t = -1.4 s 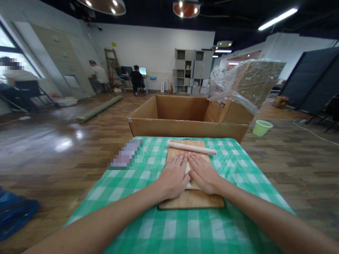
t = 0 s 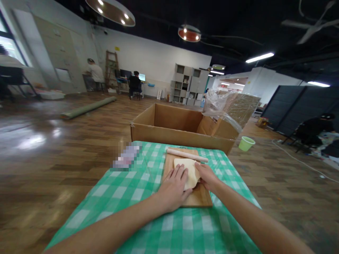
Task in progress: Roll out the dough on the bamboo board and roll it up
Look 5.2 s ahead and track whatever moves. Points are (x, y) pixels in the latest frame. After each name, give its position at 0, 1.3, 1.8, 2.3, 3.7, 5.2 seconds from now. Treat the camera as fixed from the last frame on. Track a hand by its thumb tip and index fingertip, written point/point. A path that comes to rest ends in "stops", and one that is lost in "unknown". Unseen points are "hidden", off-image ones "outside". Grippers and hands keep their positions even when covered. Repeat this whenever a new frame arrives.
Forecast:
left hand: (193, 192)/(189, 172) (184, 157)/(181, 154) (179, 146)/(175, 147) (181, 156)/(177, 154) (181, 152)/(180, 151) (181, 150)/(180, 145)
right hand: (193, 163)/(191, 169) (191, 157)/(193, 162) unknown

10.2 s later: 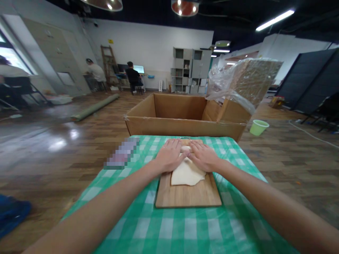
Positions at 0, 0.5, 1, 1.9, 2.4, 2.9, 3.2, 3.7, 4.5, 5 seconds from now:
wooden rolling pin: (185, 152) (186, 151) (184, 147) (186, 150) (187, 151) (186, 155) (187, 158) (187, 152) (190, 161) (189, 153)
left hand: (188, 153)/(182, 142) (189, 161)/(183, 148) (188, 156)/(183, 146) (180, 149)/(177, 153) (182, 146)/(177, 147) (187, 161)/(177, 147) (190, 164)/(178, 149) (184, 149)/(178, 142) (195, 168)/(183, 153) (186, 150)/(180, 146)
right hand: (187, 154)/(189, 145) (188, 159)/(190, 143) (186, 142)/(186, 143) (191, 146)/(195, 152) (193, 143)/(196, 147) (194, 149)/(198, 142) (193, 160)/(199, 146) (190, 146)/(193, 146) (195, 170)/(198, 152) unknown

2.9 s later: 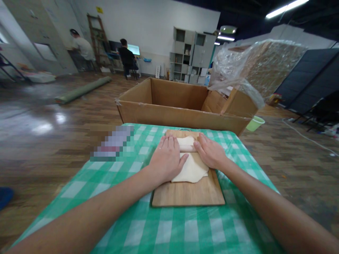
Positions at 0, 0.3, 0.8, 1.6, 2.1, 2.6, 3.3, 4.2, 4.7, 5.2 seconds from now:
wooden rolling pin: (186, 148) (188, 151) (187, 145) (191, 155) (189, 146) (191, 155) (192, 157) (185, 142) (187, 148) (190, 165)
left hand: (187, 155)/(177, 139) (192, 158)/(177, 142) (184, 141)/(177, 133) (197, 163)/(183, 146) (187, 142)/(179, 139) (196, 169)/(181, 149) (188, 150)/(182, 142) unknown
right hand: (195, 143)/(199, 135) (194, 155)/(200, 139) (191, 139)/(193, 139) (196, 165)/(199, 145) unknown

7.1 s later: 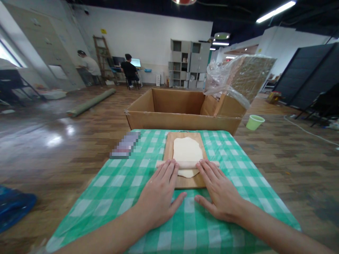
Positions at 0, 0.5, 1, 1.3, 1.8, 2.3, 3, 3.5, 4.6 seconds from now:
wooden rolling pin: (188, 164) (186, 158) (188, 168) (187, 169) (188, 179) (189, 175) (185, 151) (188, 163) (186, 142)
left hand: (185, 194)/(181, 166) (179, 156)/(179, 149) (183, 191)/(182, 164) (183, 197)/(183, 167) (181, 215)/(186, 183) (186, 205)/(186, 174) (182, 143)/(182, 142) (191, 165)/(185, 149) (186, 137)/(185, 135)
right hand: (195, 200)/(197, 165) (193, 168)/(191, 151) (199, 191)/(196, 165) (195, 174)/(193, 155) (200, 202)/(196, 171) (198, 189)/(195, 164) (190, 140)/(190, 140) (192, 165)/(193, 148) (187, 137)/(187, 135)

